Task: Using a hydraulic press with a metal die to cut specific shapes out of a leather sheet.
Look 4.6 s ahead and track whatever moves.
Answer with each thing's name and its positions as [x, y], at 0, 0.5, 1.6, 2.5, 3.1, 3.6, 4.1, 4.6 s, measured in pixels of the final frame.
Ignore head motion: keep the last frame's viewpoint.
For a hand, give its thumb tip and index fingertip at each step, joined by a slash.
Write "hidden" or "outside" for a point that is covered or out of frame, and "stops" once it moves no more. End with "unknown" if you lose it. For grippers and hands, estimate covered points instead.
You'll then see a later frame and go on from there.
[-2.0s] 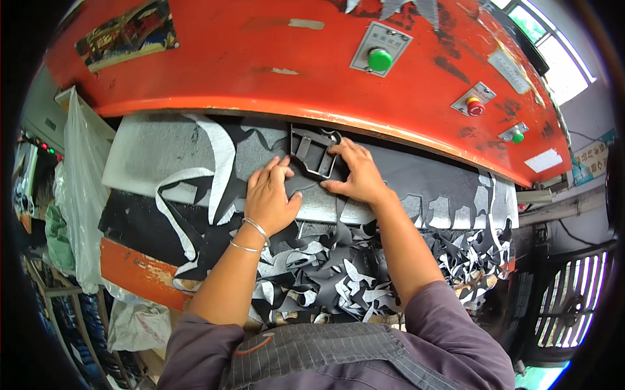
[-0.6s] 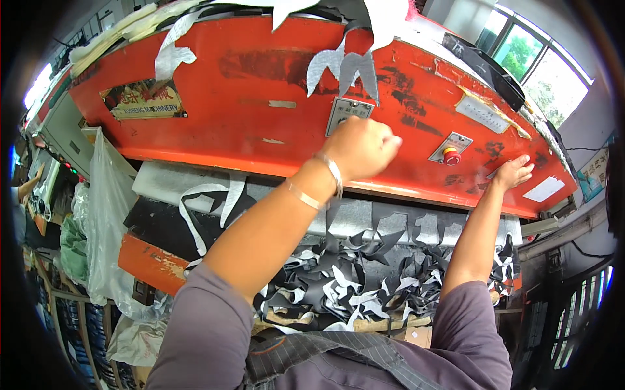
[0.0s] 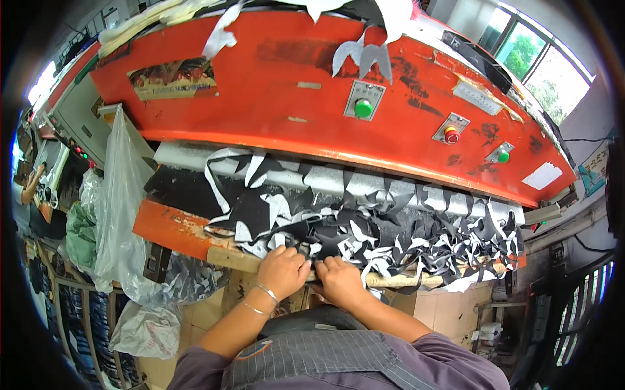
metal cutting die: hidden [320, 125] [323, 156] [358, 131] [326, 111] [330, 112] hidden hidden
black leather sheet: [352, 181] [352, 181] [352, 181] [352, 181] [352, 181] [378, 155] [358, 136] [358, 136]
sliding press table with cutting board: [327, 210] [316, 182] [313, 191] [313, 191] [313, 191] [335, 182] [373, 164] [343, 205]
grey-backed leather cutout: hidden hidden [313, 175] [262, 196] [270, 197] stops
left hand: [308, 264]/[299, 268] [304, 241]/[300, 241] [318, 180]/[318, 171] [251, 165]/[249, 167] [311, 129]/[308, 117] [310, 127]/[307, 115] [382, 80]/[374, 92] [336, 255]/[329, 258]
right hand: [316, 287]/[321, 270] [310, 182]/[328, 164] [317, 174]/[320, 164] [343, 157]/[363, 147] [329, 132]/[339, 122] [336, 133]/[348, 116] [498, 108]/[509, 115] [440, 142]/[442, 133]

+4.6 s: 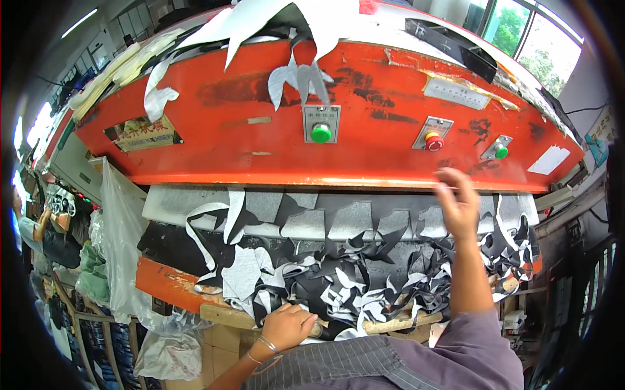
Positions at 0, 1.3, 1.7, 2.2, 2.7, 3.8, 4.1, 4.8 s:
metal cutting die: hidden [308, 228] [311, 256] [338, 181] [341, 177] hidden hidden [345, 176]
sliding press table with cutting board: [332, 249] [337, 237] [337, 237] [337, 237] [337, 237] [337, 237] [348, 235] [338, 239]
grey-backed leather cutout: hidden hidden [306, 265] [256, 278] [246, 263] stops
left hand: [316, 319]/[311, 319] [306, 247]/[299, 209] [289, 248]/[306, 246] [264, 234]/[255, 217] [327, 201]/[322, 178] [375, 192]/[360, 199] [338, 324]/[332, 324] [338, 301]/[339, 294]
right hand: [437, 188]/[440, 175] [314, 235]/[311, 223] [296, 285]/[293, 245] [328, 162]/[350, 161] [350, 211]/[356, 178] [523, 161]/[533, 161] [353, 336]/[356, 318] [323, 195]/[349, 177]

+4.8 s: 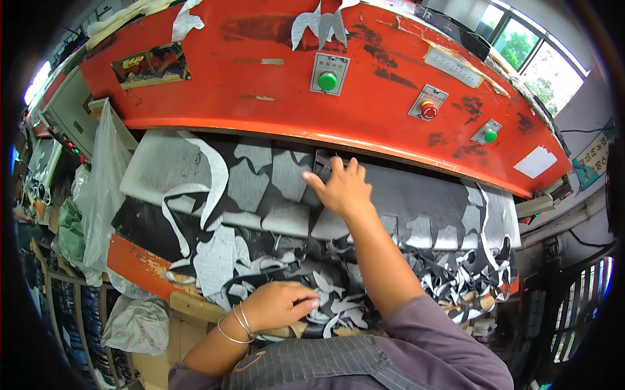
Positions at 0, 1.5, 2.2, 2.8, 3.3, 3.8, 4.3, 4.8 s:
metal cutting die: [330, 166] [336, 136] [329, 121] [353, 137] [338, 143] [325, 148] [313, 153] [328, 237]
left hand: [315, 303]/[315, 296] [298, 171]/[298, 156] [307, 145]/[307, 134] [347, 82]/[342, 85] [302, 325]/[293, 324] [296, 339]/[287, 342] [281, 274]/[276, 250] [322, 257]/[311, 224]
right hand: [304, 185]/[332, 170] [349, 167]/[348, 148] [331, 149]/[342, 138] [508, 132]/[510, 135] [461, 200]/[463, 189] [347, 189]/[347, 171] [327, 176]/[332, 171] [316, 300]/[316, 243]

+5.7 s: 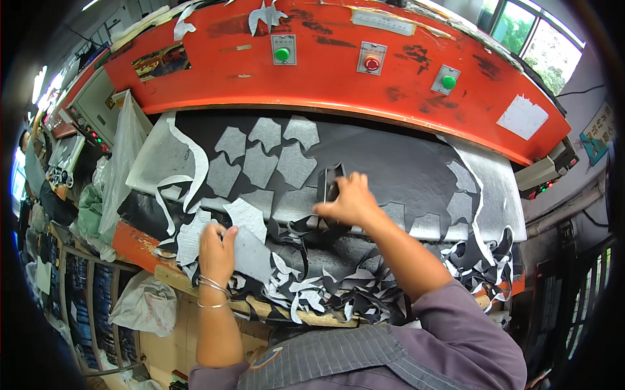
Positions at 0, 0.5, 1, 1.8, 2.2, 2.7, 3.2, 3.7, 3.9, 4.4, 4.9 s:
metal cutting die: [332, 195] [331, 168] [334, 166] [338, 188] [338, 188] [338, 188] [331, 158] [333, 225] [351, 178] [347, 147] [337, 134]
grey-backed leather cutout: [251, 255] hidden hidden [250, 239] stops
grey-backed leather cutout: hidden hidden hidden hidden hidden hidden hidden [320, 238] [296, 238] [288, 241] [288, 241]
left hand: [230, 226]/[221, 231] [305, 173]/[309, 156] [306, 176]/[309, 160] [259, 114]/[262, 121] [308, 315]/[296, 306] [305, 324]/[303, 315] [310, 228]/[312, 220] [318, 219]/[317, 213] [281, 229]/[278, 222] [305, 145]/[308, 135] [310, 145]/[312, 133]
right hand: [318, 210]/[340, 185] [335, 202]/[349, 166] [337, 202]/[348, 171] [511, 136]/[524, 133] [328, 319]/[337, 292] [318, 323]/[326, 314] [317, 169]/[334, 155] [318, 230]/[318, 214] [350, 193]/[351, 180] [331, 182]/[358, 158] [340, 157]/[350, 146]

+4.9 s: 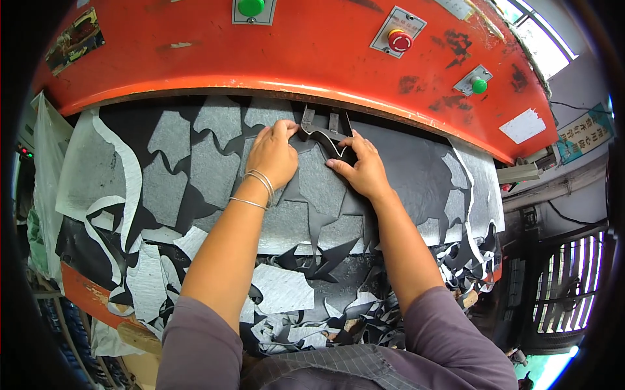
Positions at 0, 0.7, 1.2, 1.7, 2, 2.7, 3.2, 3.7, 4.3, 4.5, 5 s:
metal cutting die: [325, 130] [339, 158] [339, 158] [339, 158] [333, 142] [358, 333] [368, 261] [386, 191] [392, 194] [395, 198] [468, 302]
black leather sheet: [322, 180] [322, 180] [322, 180] [322, 180] [322, 180] [322, 180] [322, 180] [322, 180] [322, 180] [359, 188] [351, 218]
sliding press table with cutting board: [283, 244] [283, 244] [283, 244] [298, 253] [296, 249] [323, 255] [323, 255] [323, 255] [323, 255] [332, 257] [369, 335]
grey-backed leather cutout: hidden hidden hidden hidden hidden [319, 314] [287, 294] [283, 298] stops
left hand: [286, 146]/[288, 128] [239, 63]/[236, 75] [303, 362]/[295, 356] [308, 373]/[300, 369] [303, 370]/[298, 360] [355, 355]/[336, 303] [278, 300]/[269, 304] [341, 223]/[341, 203] [351, 217]/[351, 195] [351, 218]/[353, 196] [250, 174]/[225, 199]
right hand: [331, 163]/[343, 147] [526, 129]/[527, 120] [349, 371]/[345, 345] [336, 370]/[333, 356] [354, 174]/[349, 159] [358, 369]/[334, 319] [353, 274]/[356, 250] [369, 206]/[383, 167] [382, 233]/[393, 194] [381, 235]/[393, 191] [547, 164]/[563, 164]

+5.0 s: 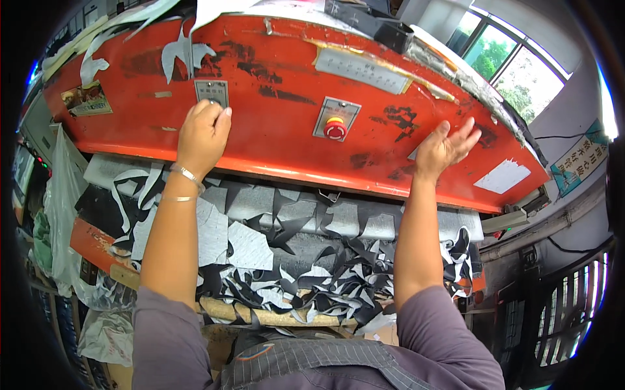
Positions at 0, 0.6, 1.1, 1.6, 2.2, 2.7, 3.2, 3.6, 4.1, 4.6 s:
metal cutting die: [330, 196] [330, 196] [330, 196] [337, 164] [366, 186] [396, 190] [399, 170] [356, 148] [341, 138] [340, 141]
black leather sheet: [312, 209] [312, 209] [312, 209] [308, 178] [332, 155] [383, 146] [383, 146] [383, 146] [383, 146] [340, 148]
sliding press table with cutting board: [288, 244] [295, 259] [309, 224] [309, 224] [309, 224] [309, 224] [309, 224] [309, 224] [309, 224] [304, 224]
grey-backed leather cutout: hidden hidden hidden hidden [333, 215] [345, 219] [322, 271] [323, 277] stops
left hand: [227, 108]/[218, 120] [296, 316]/[289, 317] [308, 240]/[301, 236] [299, 227]/[289, 224] [327, 224]/[314, 187] [352, 218]/[352, 206] [328, 265]/[331, 262] [313, 197]/[312, 182] [306, 169]/[305, 154] [307, 167]/[306, 154]
right hand: [444, 122]/[472, 122] [308, 330]/[315, 316] [312, 207]/[335, 186] [326, 175]/[339, 165] [353, 222]/[349, 195] [364, 215]/[360, 205] [380, 202]/[380, 195] [353, 187]/[346, 164] [332, 176]/[339, 159] [335, 178]/[342, 156]

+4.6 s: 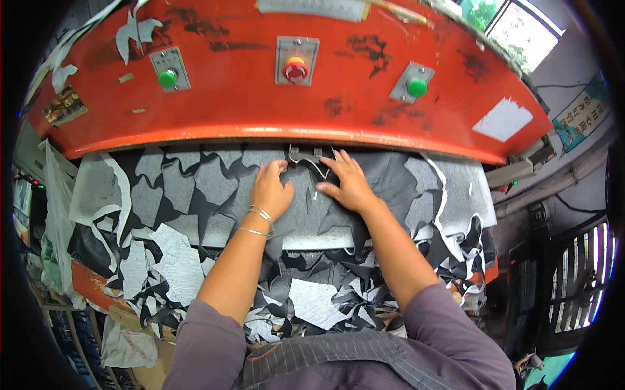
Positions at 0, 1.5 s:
left hand: [284, 180]/[280, 164] [303, 334]/[300, 327]

